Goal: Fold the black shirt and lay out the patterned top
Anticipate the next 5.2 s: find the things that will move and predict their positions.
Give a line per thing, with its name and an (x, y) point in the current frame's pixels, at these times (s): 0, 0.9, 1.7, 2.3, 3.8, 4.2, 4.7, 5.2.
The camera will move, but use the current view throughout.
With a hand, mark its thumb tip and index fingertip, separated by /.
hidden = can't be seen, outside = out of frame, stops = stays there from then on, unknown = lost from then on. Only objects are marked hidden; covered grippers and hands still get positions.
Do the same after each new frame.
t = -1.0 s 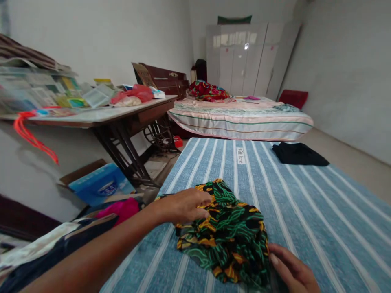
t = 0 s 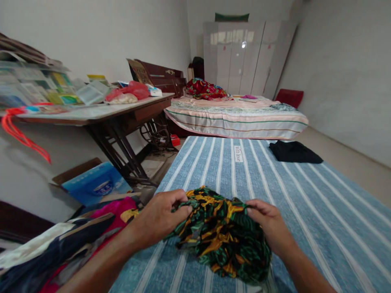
green, yellow and black patterned top: (221, 230) (235, 243) (230, 230) (232, 227) (228, 187) (222, 185) (223, 186) (230, 188)
left hand: (190, 208)/(183, 216) (224, 226)/(221, 231) (214, 192)/(209, 194) (219, 201)/(213, 207) unknown
right hand: (248, 210)/(245, 209) (288, 195)/(285, 194) (273, 186)/(270, 188) (266, 201)/(269, 209) (284, 127)/(282, 131) (247, 149)/(246, 145) (222, 164)/(222, 164) unknown

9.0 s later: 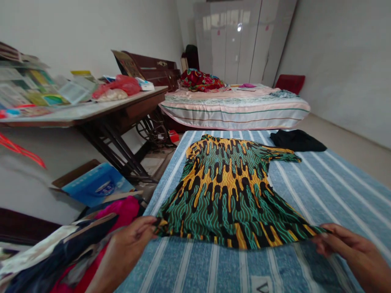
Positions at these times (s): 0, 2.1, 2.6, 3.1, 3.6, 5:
green, yellow and black patterned top: (227, 184) (225, 182) (226, 184) (225, 183) (229, 182) (220, 178)
left hand: (153, 229)/(158, 223) (185, 148)/(182, 148) (183, 156)/(175, 148) (183, 165)/(179, 164) (188, 217)/(187, 207) (153, 184)/(152, 183)

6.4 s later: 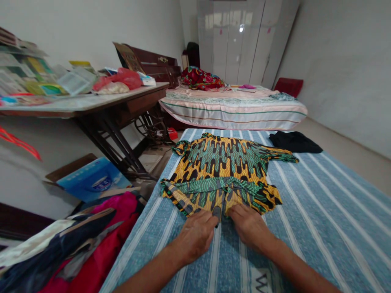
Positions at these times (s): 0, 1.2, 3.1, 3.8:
green, yellow and black patterned top: (221, 173) (222, 180) (216, 183) (213, 183)
left hand: (209, 228)/(214, 231) (174, 200)/(172, 194) (140, 227)/(143, 222) (140, 228)/(140, 221)
right hand: (237, 218)/(231, 220) (233, 253)/(228, 249) (231, 255)/(229, 252) (262, 181)/(268, 184)

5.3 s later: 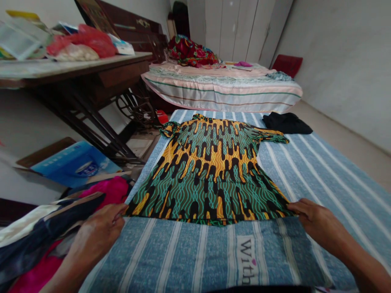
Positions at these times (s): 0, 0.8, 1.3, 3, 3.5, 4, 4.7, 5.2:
left hand: (119, 216)/(126, 208) (209, 214)/(209, 212) (215, 208)/(214, 208) (201, 215)/(204, 220) (199, 215)/(202, 218) (186, 213)/(190, 215) (144, 214)/(151, 208) (125, 218)/(130, 211)
right hand: (301, 213)/(286, 211) (287, 189)/(284, 196) (285, 187)/(282, 194) (283, 193)/(284, 196) (213, 210)/(210, 214) (213, 207)/(209, 213) (215, 218)/(212, 223) (218, 224)/(212, 225)

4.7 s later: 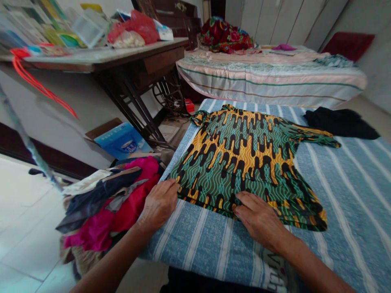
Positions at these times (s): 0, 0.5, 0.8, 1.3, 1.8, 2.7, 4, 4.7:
left hand: (175, 191)/(180, 187) (160, 191)/(163, 185) (155, 189)/(156, 187) (237, 217)/(242, 221) (236, 213)/(239, 217) (231, 210)/(242, 211) (229, 213)/(238, 216) (232, 219)/(241, 217)
right hand: (241, 211)/(237, 214) (243, 217)/(237, 216) (242, 216)/(237, 216) (279, 219)/(271, 217) (281, 219)/(271, 213) (321, 239)/(305, 231) (344, 230)/(325, 221) (346, 234)/(327, 227)

